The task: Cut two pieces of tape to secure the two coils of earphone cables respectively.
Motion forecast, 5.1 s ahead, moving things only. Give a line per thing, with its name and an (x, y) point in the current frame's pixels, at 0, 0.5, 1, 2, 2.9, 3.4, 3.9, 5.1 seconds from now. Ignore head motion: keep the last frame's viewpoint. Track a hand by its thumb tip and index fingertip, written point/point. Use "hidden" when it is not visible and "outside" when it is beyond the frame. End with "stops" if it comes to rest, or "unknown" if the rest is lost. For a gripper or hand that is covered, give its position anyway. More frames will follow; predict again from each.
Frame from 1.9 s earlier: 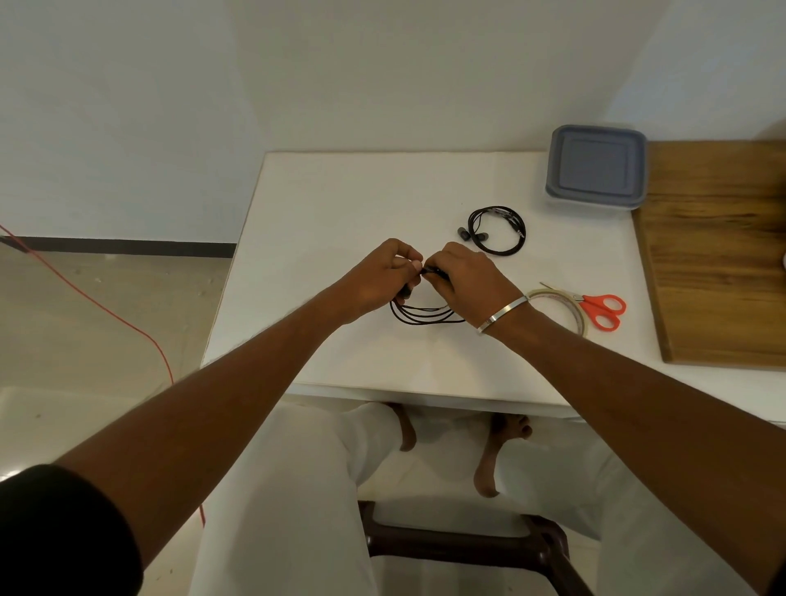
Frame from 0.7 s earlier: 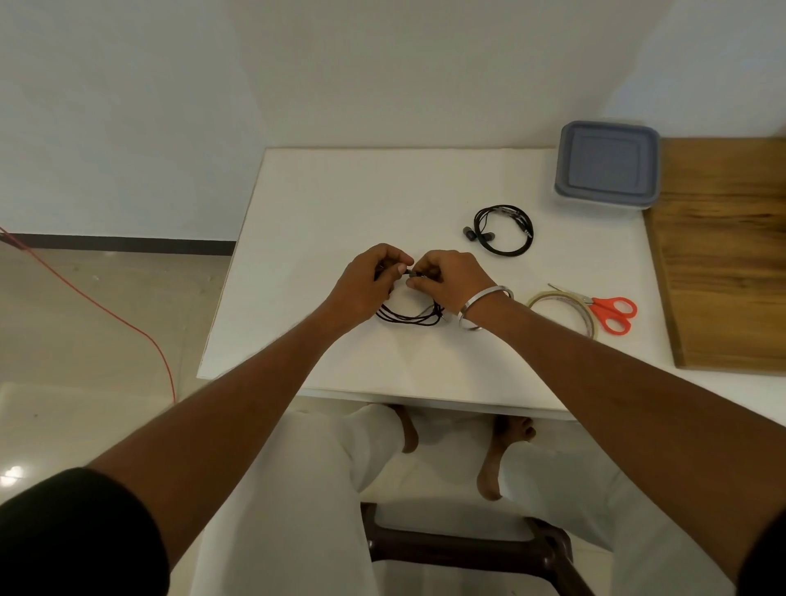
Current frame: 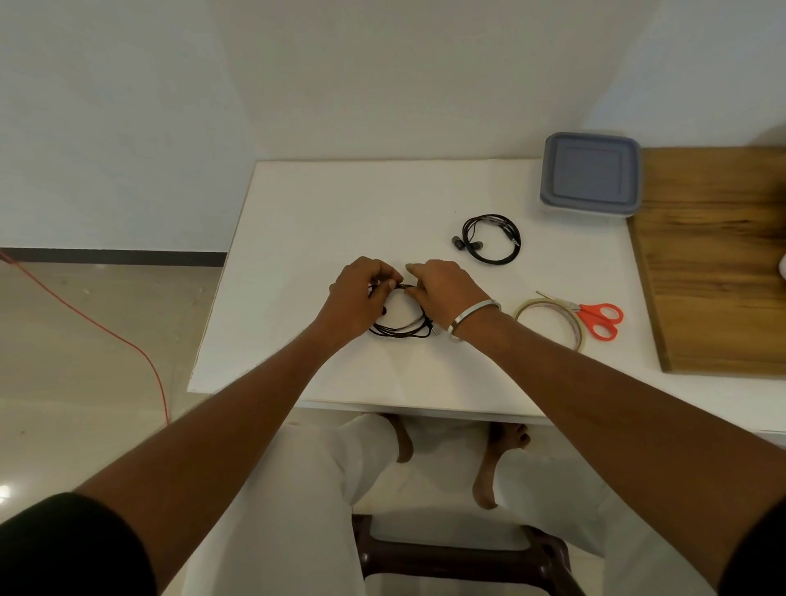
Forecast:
roll of clear tape: (548, 328) (548, 328) (548, 328) (548, 328) (531, 282) (524, 274) (524, 278) (582, 300)
left hand: (391, 280)/(398, 279) (422, 233)/(425, 225) (478, 221)/(462, 210) (526, 297)/(517, 278) (491, 287)/(483, 272) (490, 287)/(482, 278) (490, 293)/(488, 290) (570, 285)/(556, 255)
right hand: (408, 283)/(409, 270) (479, 243)/(476, 235) (502, 225)/(518, 209) (551, 286)/(553, 278) (565, 296)/(560, 285) (548, 285)/(554, 268) (556, 274)/(553, 261) (556, 261)/(558, 262)

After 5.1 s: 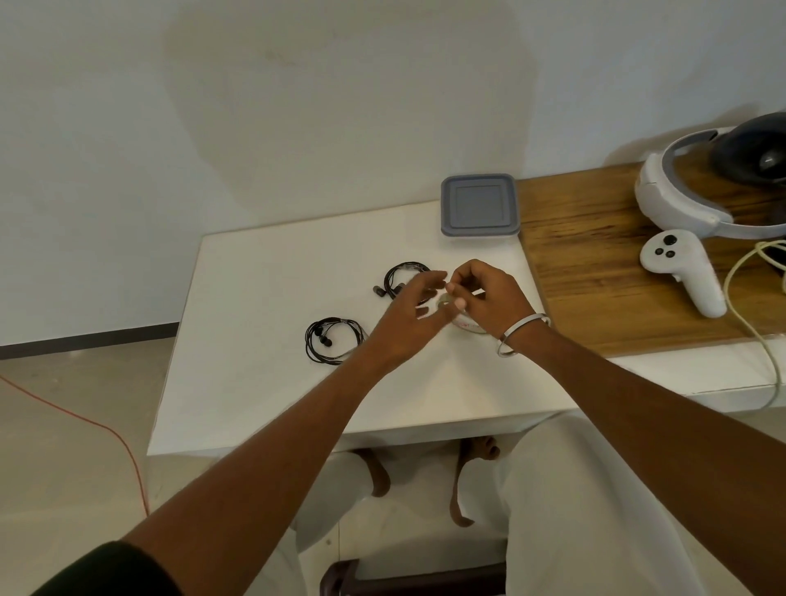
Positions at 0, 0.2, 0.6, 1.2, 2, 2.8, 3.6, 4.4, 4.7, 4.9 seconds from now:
roll of clear tape: (465, 312) (467, 322) (465, 331) (448, 341) (444, 358) (448, 361) (429, 343) (414, 315) (418, 330) (420, 337)
orange-handled scissors: hidden hidden (499, 333) (499, 333) (499, 333) (499, 333) (497, 324) (479, 321) stops
left hand: (457, 302)/(448, 278) (464, 310)/(456, 280) (462, 317)/(451, 277) (455, 308)/(448, 287) (455, 317)/(449, 305) (463, 332)/(470, 308) (455, 325)/(461, 297) (423, 312)/(438, 280) (433, 305)/(438, 275) (435, 310)/(444, 282)
right hand: (450, 284)/(452, 284) (453, 283)/(456, 283) (455, 286)/(456, 286) (454, 290)/(456, 289) (454, 293)/(452, 296) (461, 291)/(462, 294) (498, 328)/(519, 317) (481, 336)/(490, 339) (471, 352)/(484, 347) (474, 347)/(484, 344)

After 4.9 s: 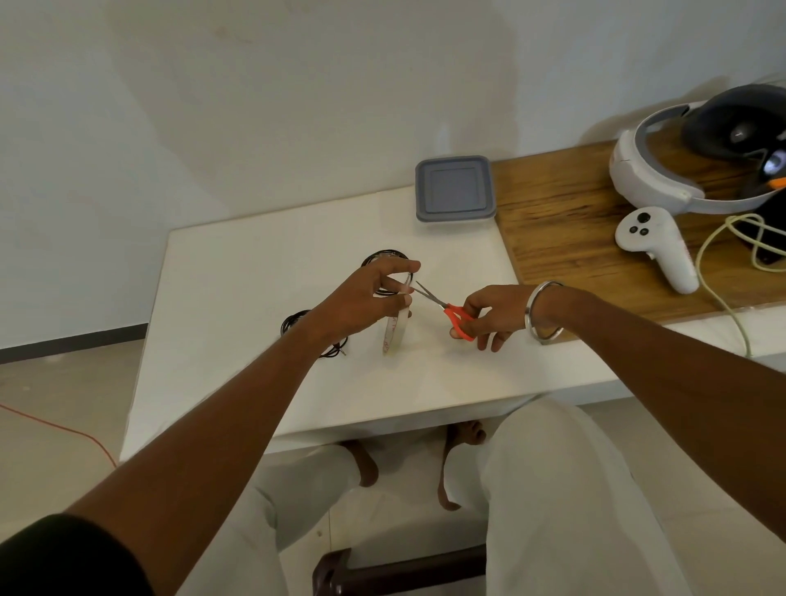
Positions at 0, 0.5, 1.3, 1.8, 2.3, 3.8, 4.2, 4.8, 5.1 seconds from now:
roll of clear tape: (397, 327) (389, 327) (387, 327) (420, 328) (428, 321) (439, 339) stops
orange-handled scissors: (452, 312) (444, 307) (442, 302) (484, 308) (471, 301) stops
left hand: (410, 299)/(419, 269) (407, 300)/(425, 270) (406, 302)/(423, 262) (422, 299)/(426, 255) (421, 290)/(415, 250) (406, 331)/(381, 295) (401, 327)/(363, 289) (373, 314)/(380, 275) (369, 291)/(379, 264)
right hand: (451, 334)/(463, 331) (446, 322)/(462, 322) (447, 315)/(461, 316) (496, 311)/(510, 308) (438, 305)/(440, 300) (414, 364)/(430, 353) (413, 357)/(433, 355) (405, 264)/(402, 264) (388, 270)/(386, 271)

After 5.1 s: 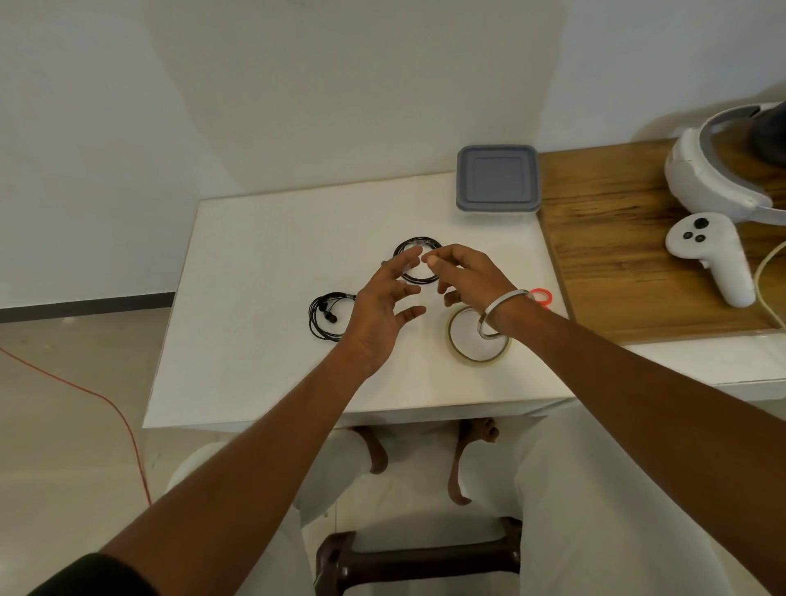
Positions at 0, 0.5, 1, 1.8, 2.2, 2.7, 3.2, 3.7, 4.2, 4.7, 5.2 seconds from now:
coiled black earphones: (419, 259) (419, 259) (419, 259) (419, 259) (421, 259) (428, 264) (429, 271) (428, 274) (433, 278) stops
small piece of clear tape: (422, 254) (427, 248) (409, 259) (455, 253) (461, 255) (459, 252) (459, 247) (462, 249) (459, 247) (443, 252) (442, 253)
left hand: (407, 278)/(420, 251) (410, 272)/(410, 238) (408, 281)/(411, 239) (382, 277)/(398, 251) (407, 249)/(389, 263) (405, 250)/(401, 247) (416, 257)/(414, 251) (403, 254)/(405, 256) (415, 259)/(424, 262) (428, 257)/(442, 253) (431, 258)/(441, 249)
right hand: (428, 257)/(424, 259) (438, 248)/(430, 244) (414, 256)/(413, 259) (460, 250)/(456, 251) (464, 252)/(462, 254) (461, 249)/(460, 251) (460, 245)/(458, 246) (463, 247)/(462, 248) (461, 245)/(460, 245) (446, 250)/(443, 244) (439, 257)/(442, 241)

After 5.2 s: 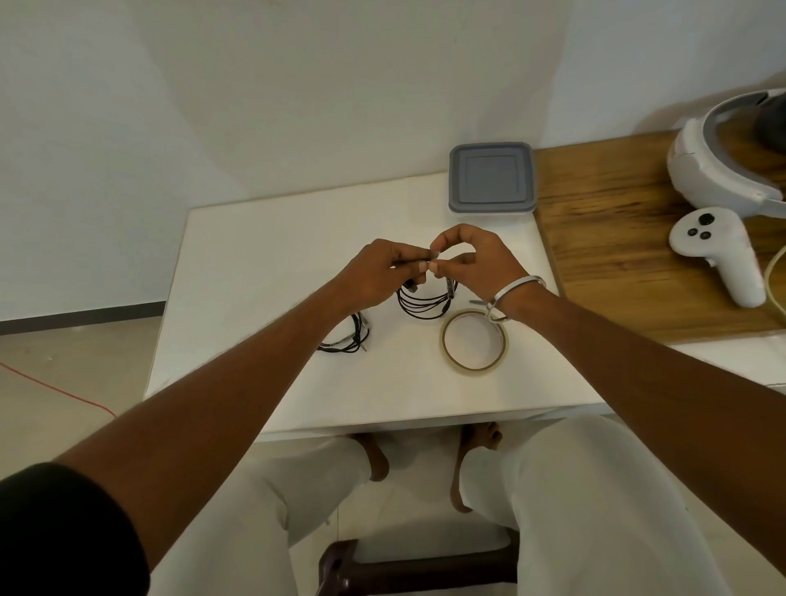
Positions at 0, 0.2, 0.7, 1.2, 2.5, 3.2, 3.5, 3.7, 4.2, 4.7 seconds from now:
coiled black earphones: (426, 288) (428, 288) (431, 288) (433, 296) (436, 299) (437, 295) (436, 294) (434, 295) (427, 303) (423, 305)
small piece of clear tape: (434, 258) (434, 257) (436, 258) (441, 269) (433, 273) (435, 268) (433, 268) (429, 268) (422, 276) (420, 282)
left hand: (422, 264)/(433, 254) (421, 264)/(433, 253) (433, 264)/(440, 243) (440, 276)/(444, 208) (421, 270)/(436, 251) (422, 268)/(435, 250) (419, 268)/(431, 249) (420, 269)/(430, 250) (411, 279)/(421, 266) (405, 284)/(414, 275)
right hand: (431, 263)/(434, 246) (431, 262)/(435, 244) (432, 264)/(438, 245) (441, 274)/(443, 257) (439, 272)/(437, 277) (433, 290)/(435, 275) (430, 274)/(432, 272) (431, 268)/(432, 271) (423, 278)/(426, 284) (437, 277)/(428, 279)

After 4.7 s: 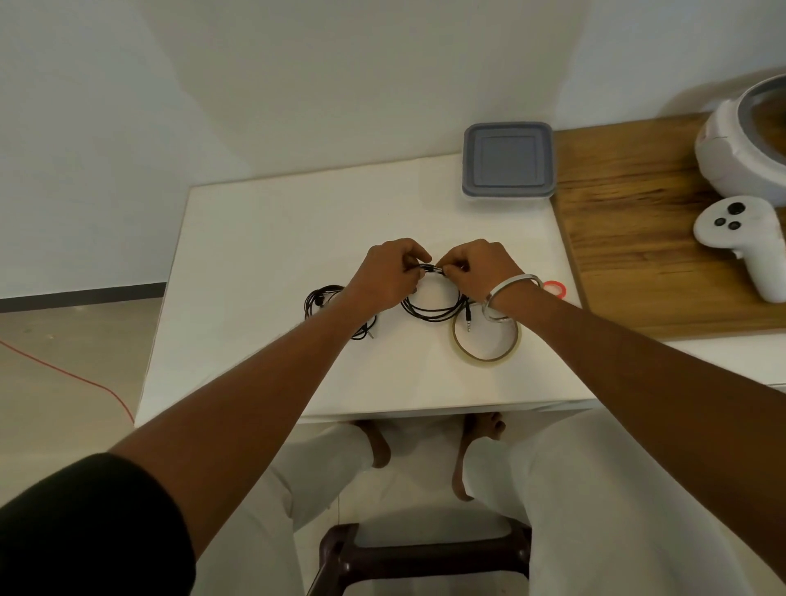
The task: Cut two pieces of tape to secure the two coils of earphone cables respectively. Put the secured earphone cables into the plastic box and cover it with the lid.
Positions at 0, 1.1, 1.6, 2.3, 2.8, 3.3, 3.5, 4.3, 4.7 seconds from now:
clear plastic box: (508, 170) (508, 170) (490, 174) (400, 226) (378, 245) (378, 243) (380, 243) (382, 245) (380, 238)
gray square lid: (508, 159) (508, 159) (492, 163) (399, 215) (374, 235) (371, 233) (371, 233) (365, 229) (388, 159)
left hand: (415, 270)/(424, 261) (457, 173)/(444, 173) (445, 191)/(437, 182) (358, 254)/(352, 243) (336, 274)/(336, 264) (338, 284)/(339, 272) (338, 288)/(339, 276) (337, 280)/(338, 274) (331, 277)/(333, 270)
right hand: (449, 263)/(439, 265) (519, 194)/(524, 159) (513, 205)/(507, 177) (436, 269)/(417, 231) (414, 286)/(397, 248) (349, 281)/(356, 262) (345, 286)/(355, 269) (340, 266)/(351, 255) (423, 158)/(426, 162)

